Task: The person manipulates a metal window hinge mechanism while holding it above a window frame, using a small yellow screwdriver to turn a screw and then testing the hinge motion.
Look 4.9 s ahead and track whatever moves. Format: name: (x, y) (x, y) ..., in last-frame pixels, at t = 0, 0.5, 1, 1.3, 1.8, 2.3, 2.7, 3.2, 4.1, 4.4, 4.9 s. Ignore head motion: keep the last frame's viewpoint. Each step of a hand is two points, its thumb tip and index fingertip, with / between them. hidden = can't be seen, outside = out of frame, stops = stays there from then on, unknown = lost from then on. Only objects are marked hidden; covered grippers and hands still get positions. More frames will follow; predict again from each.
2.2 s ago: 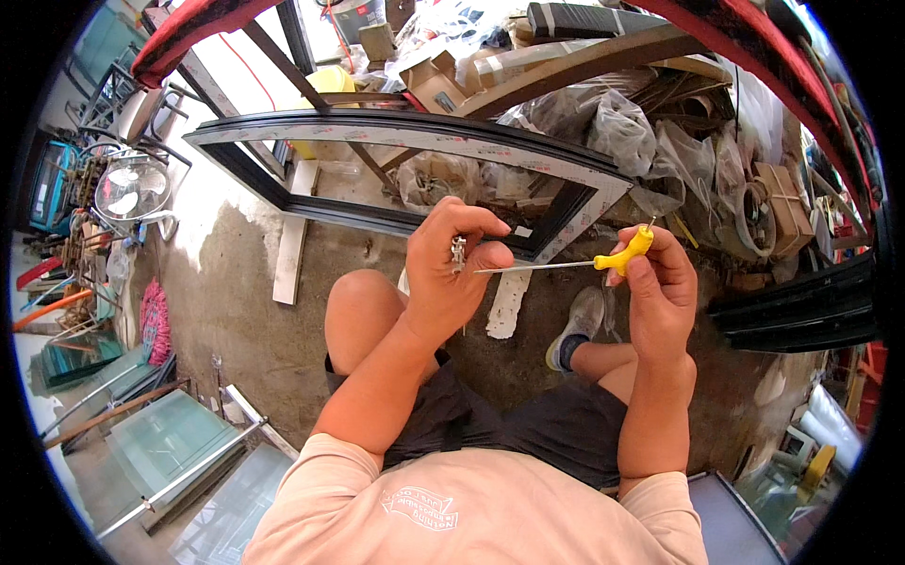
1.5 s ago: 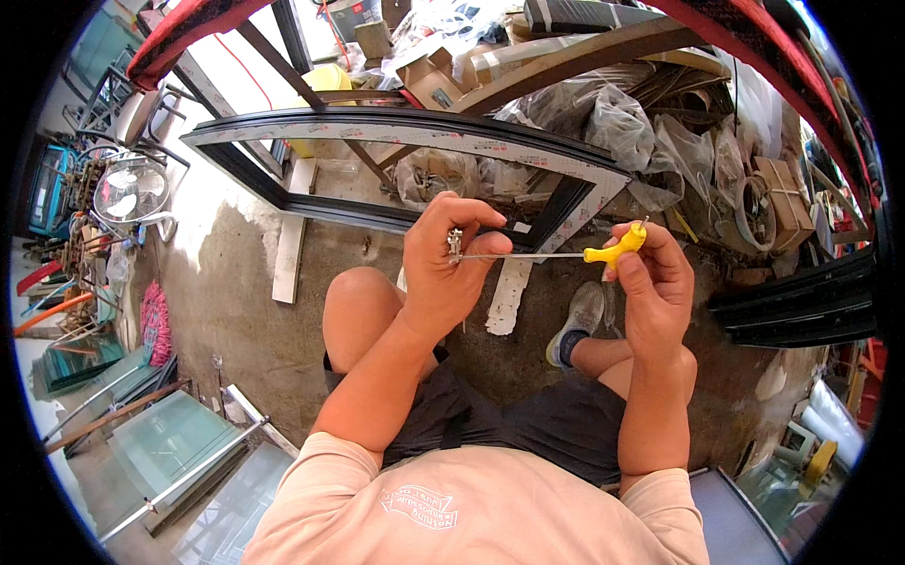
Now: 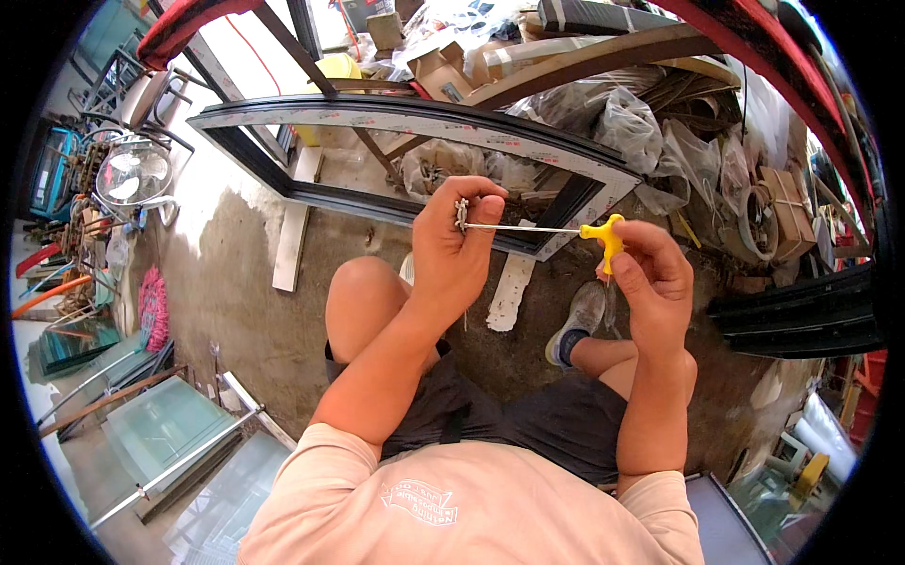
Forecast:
metal window hinge: (462, 218) (465, 214) (465, 217) (471, 216) (489, 206) (485, 198) (478, 196) (480, 196) (444, 191) (482, 251) (486, 243)
yellow T-handle hex screwdriver: (600, 233) (598, 236) (602, 238) (601, 233) (596, 232) (599, 226) (599, 228) (600, 226) (622, 225) (620, 225) (617, 245)
right hand: (615, 258)/(617, 220) (609, 252)/(618, 227) (623, 251)/(619, 232) (618, 246)/(617, 229) (623, 234)/(610, 226) (616, 233)/(617, 194) (602, 239)/(605, 207) (602, 238)/(608, 214) (623, 237)/(622, 214) (635, 236)/(628, 211) (633, 242)/(619, 218)

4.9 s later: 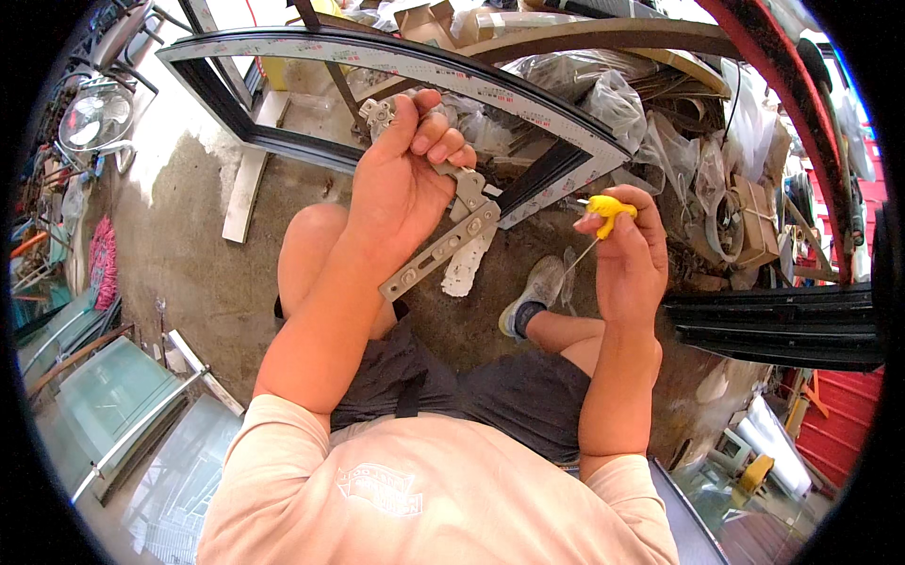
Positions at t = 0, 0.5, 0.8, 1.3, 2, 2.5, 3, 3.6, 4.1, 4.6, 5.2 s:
metal window hinge: (470, 195) (468, 189) (468, 186) (495, 182) (508, 180) (514, 160) (487, 142) (465, 134) (472, 123) (463, 125) (436, 171)
yellow T-handle hex screwdriver: (607, 216) (523, 280) (462, 303) (482, 280) (529, 255) (516, 262) (562, 225) hidden hidden hidden hidden
orange T-handle hex screwdriver: hidden hidden hidden hidden hidden hidden outside outside outside outside (558, 204)
left hand: (401, 96)/(433, 101) (390, 95)/(421, 97) (383, 99)/(413, 99) (412, 103)/(453, 94) (440, 114)/(503, 129) (501, 161)/(518, 149) (487, 150)/(490, 143) (478, 142)/(482, 138) (485, 137)/(486, 130) (454, 124)/(473, 127) (429, 104)/(472, 131)
right hand: (623, 216)/(611, 190) (505, 248)/(499, 258) (436, 289)/(433, 291) (460, 266)/(460, 273) (503, 243)/(512, 239) (501, 243)/(501, 239) (551, 217)/(552, 199) outside outside (672, 38)/(671, 34) (563, 228)/(559, 207)

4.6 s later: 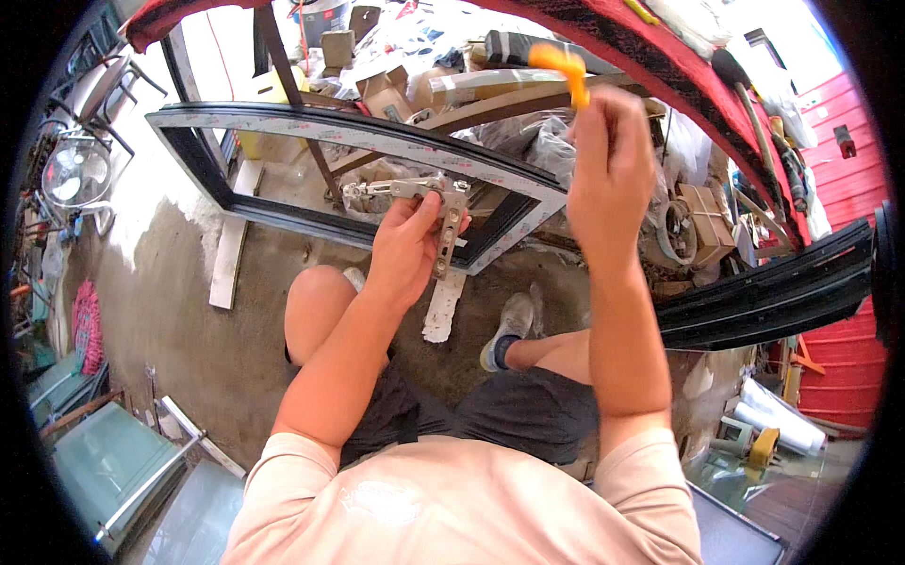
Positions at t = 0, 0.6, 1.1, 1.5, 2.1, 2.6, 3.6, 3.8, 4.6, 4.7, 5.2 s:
metal window hinge: (436, 192) (422, 232) (445, 246) (440, 246) (442, 253) (452, 261) (454, 264) (450, 262) (522, 232) (523, 228) (513, 231)
orange T-handle hex screwdriver: (570, 73) (517, 245) (485, 273) (474, 273) (474, 281) (475, 290) (476, 287) (475, 284) (552, 239) (550, 238) (540, 236)
left hand: (429, 192)/(443, 192) (412, 180)/(446, 199) (439, 195)/(481, 212) (437, 198)/(484, 217) (446, 207)/(500, 229) (463, 225)/(520, 236) (471, 219)/(517, 243) (468, 219)/(514, 247) (526, 261)/(523, 224) (528, 268)/(520, 231) (524, 263)/(519, 245)
right hand: (586, 109)/(586, 104) (523, 263)/(518, 248) (500, 288)/(500, 266) (488, 287)/(489, 267) (489, 286)/(486, 265) (499, 287)/(492, 269) (492, 290)/(487, 269) (484, 292)/(484, 270) (563, 241)/(518, 235) (559, 238)/(515, 238) (547, 239)/(511, 245)

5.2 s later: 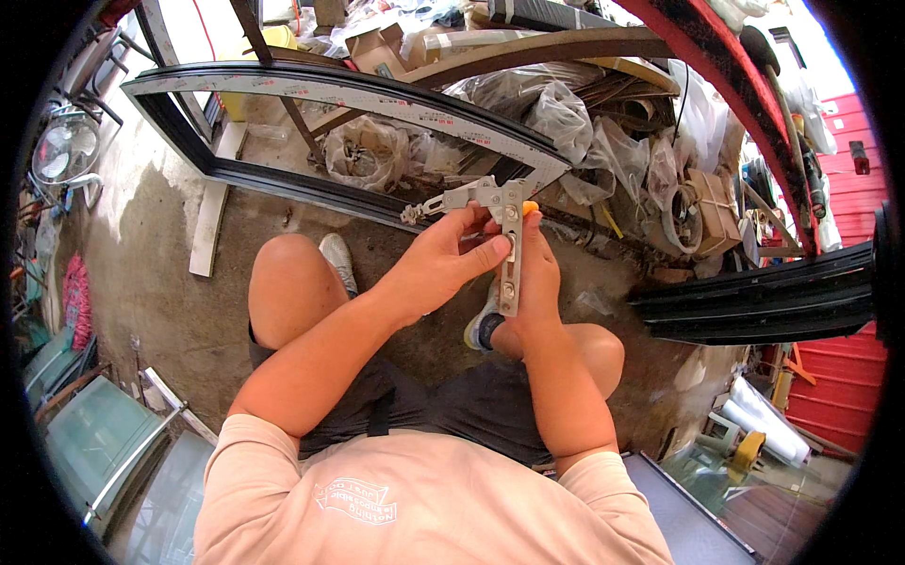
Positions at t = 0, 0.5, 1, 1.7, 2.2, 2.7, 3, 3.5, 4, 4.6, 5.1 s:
metal window hinge: (498, 201) (497, 198) (496, 217) (494, 221) (494, 225) (495, 229) (492, 223) (493, 217) (487, 213) (457, 223) (424, 225)
orange T-handle hex screwdriver: (530, 209) (526, 207) (528, 205) (512, 212) (503, 247) (495, 278) (490, 295) (491, 287) (495, 288) (522, 219) (461, 275)
left hand: (507, 241)/(505, 217) (506, 237)/(508, 215) (498, 240)/(489, 250) (520, 252)/(478, 213) (527, 251)/(480, 219) (524, 252)/(481, 226) (522, 247)/(479, 219) (509, 233)/(481, 217) (506, 228)/(482, 214) (431, 171)/(452, 198) (436, 178)/(459, 216)
right hand: (538, 213)/(496, 217) (519, 219)/(494, 214) (533, 209)/(506, 227) (514, 223)/(483, 239) (506, 232)/(491, 222) (506, 235)/(490, 221) (506, 232)/(490, 221) (503, 224)/(482, 221) (509, 218)/(483, 223) (533, 221)/(501, 232) (462, 285)/(459, 277)

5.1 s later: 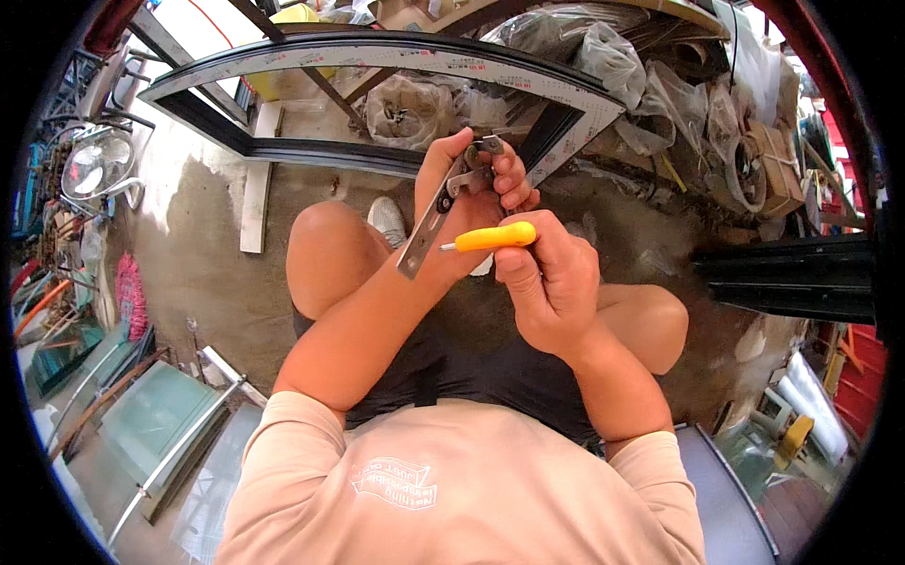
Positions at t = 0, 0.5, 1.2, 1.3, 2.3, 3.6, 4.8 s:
metal window hinge: (458, 181) (465, 186) (448, 179) (447, 179) (523, 162) (528, 172) (521, 117)
orange T-handle hex screwdriver: (501, 236) (486, 244) (491, 247) (496, 240) (583, 208) (588, 184) hidden
left hand: (467, 128)/(497, 169) (479, 132)/(507, 175) (444, 125)/(469, 153) (442, 125)/(467, 152) (486, 148)/(506, 180) (494, 162)/(515, 188) (478, 112)/(498, 134)
right hand: (499, 248)/(499, 238) (480, 256)/(490, 241) (479, 255)/(478, 251) (484, 250)/(479, 250) (617, 172)/(581, 202) (606, 182)/(584, 208) (606, 126)/(566, 155)

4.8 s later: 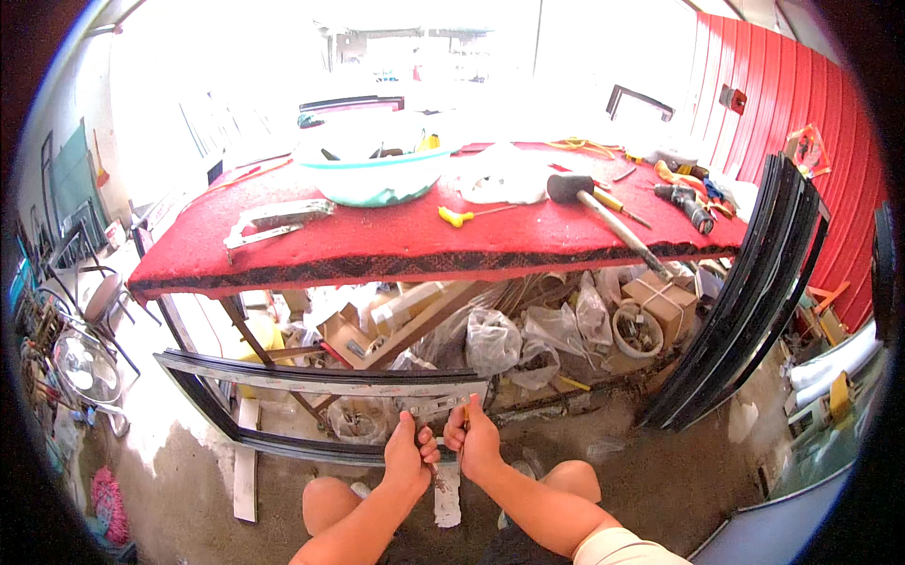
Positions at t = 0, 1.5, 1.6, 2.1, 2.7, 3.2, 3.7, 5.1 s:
metal window hinge: (428, 411) (415, 406) (413, 412) (390, 426) (427, 433) (431, 427) (427, 445) (439, 452)
orange T-handle hex screwdriver: hidden (456, 414) (459, 417) (462, 429) (469, 416) (468, 413) (446, 427) (459, 447)
left hand: (403, 415)/(418, 425) (386, 384)/(403, 398) (386, 386)/(403, 403) (368, 393)/(388, 415) (438, 442)/(416, 431) (445, 439)/(420, 428) (413, 422)/(422, 429) (444, 442)/(435, 441)
right hand: (478, 397)/(459, 424) (461, 407)/(445, 427) (465, 411)/(449, 426) (463, 428)/(450, 437) (480, 404)/(457, 408) (469, 407)/(464, 378) (448, 420)/(449, 413) (453, 410)/(458, 420)

